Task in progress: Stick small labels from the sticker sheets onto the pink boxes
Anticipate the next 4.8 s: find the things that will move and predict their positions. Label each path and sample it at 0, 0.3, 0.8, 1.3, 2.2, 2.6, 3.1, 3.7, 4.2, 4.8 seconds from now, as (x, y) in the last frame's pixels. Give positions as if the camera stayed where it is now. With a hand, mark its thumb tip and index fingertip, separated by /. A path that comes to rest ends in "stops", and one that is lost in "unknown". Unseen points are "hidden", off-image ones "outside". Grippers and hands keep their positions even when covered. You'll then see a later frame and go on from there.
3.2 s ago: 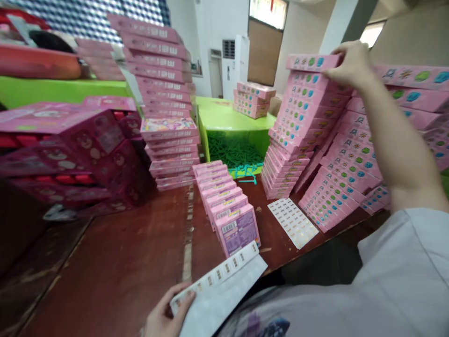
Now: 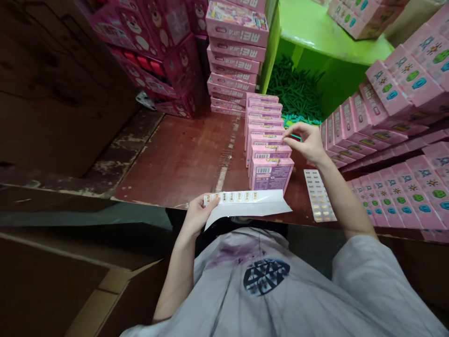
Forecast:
white sticker sheet strip: (246, 205) (246, 207) (218, 226) (236, 224) (245, 205) (246, 207) (250, 202) (252, 195) stops
left hand: (221, 197)/(219, 197) (219, 199)/(216, 199) (204, 220)/(208, 208) (193, 210)/(200, 208) (209, 192)/(210, 192) (211, 195)/(211, 195) (212, 188)/(212, 188) (218, 181)/(218, 182) stops
right hand: (281, 142)/(284, 139) (272, 140)/(273, 138) unknown

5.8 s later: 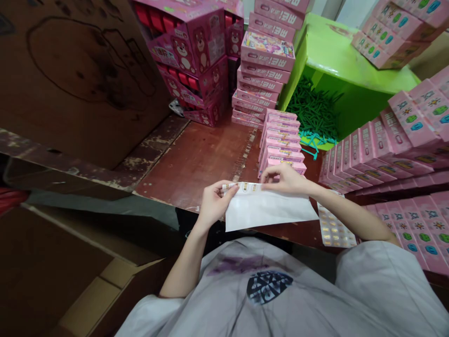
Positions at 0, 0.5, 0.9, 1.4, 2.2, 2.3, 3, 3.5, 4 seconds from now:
white sticker sheet strip: (269, 205) (267, 203) (256, 204) (256, 203) (269, 208) (269, 207) (249, 203) (254, 206) (263, 215)
left hand: (239, 187)/(238, 188) (235, 186)/(234, 187) (227, 191)/(225, 190) (225, 191)/(224, 190) (240, 190)/(239, 190) (239, 189)/(238, 189) (218, 194)/(217, 194) (224, 198)/(221, 196) (232, 198)/(231, 196)
right hand: (262, 187)/(263, 187) (267, 162)/(271, 162) (284, 123)/(287, 122) (283, 126)/(282, 101) (254, 189)/(256, 190) (254, 189)/(256, 192) (287, 122)/(288, 119) (286, 119)/(293, 109) (243, 184)/(240, 183)

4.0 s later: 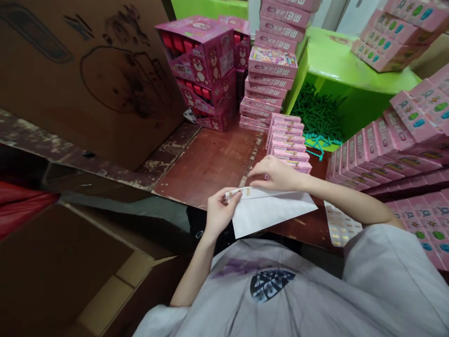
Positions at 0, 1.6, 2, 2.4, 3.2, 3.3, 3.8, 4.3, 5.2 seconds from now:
white sticker sheet strip: (271, 209) (236, 187) (236, 187) (237, 187) (231, 173) stops
row of pink boxes: (288, 148) (288, 148) (288, 148) (288, 148) (287, 153) (286, 153) (284, 143) (286, 141) (297, 138)
left hand: (241, 193)/(240, 192) (216, 186)/(215, 186) (216, 186)/(216, 186) (216, 187)/(216, 187) (270, 210)/(260, 186) (271, 199)/(263, 181) (265, 179)/(257, 167) (292, 160)/(286, 166) (279, 147)/(288, 159)
right hand: (251, 179)/(249, 179) (285, 116)/(290, 113) (286, 118)/(289, 111) (286, 121)/(288, 105) unknown

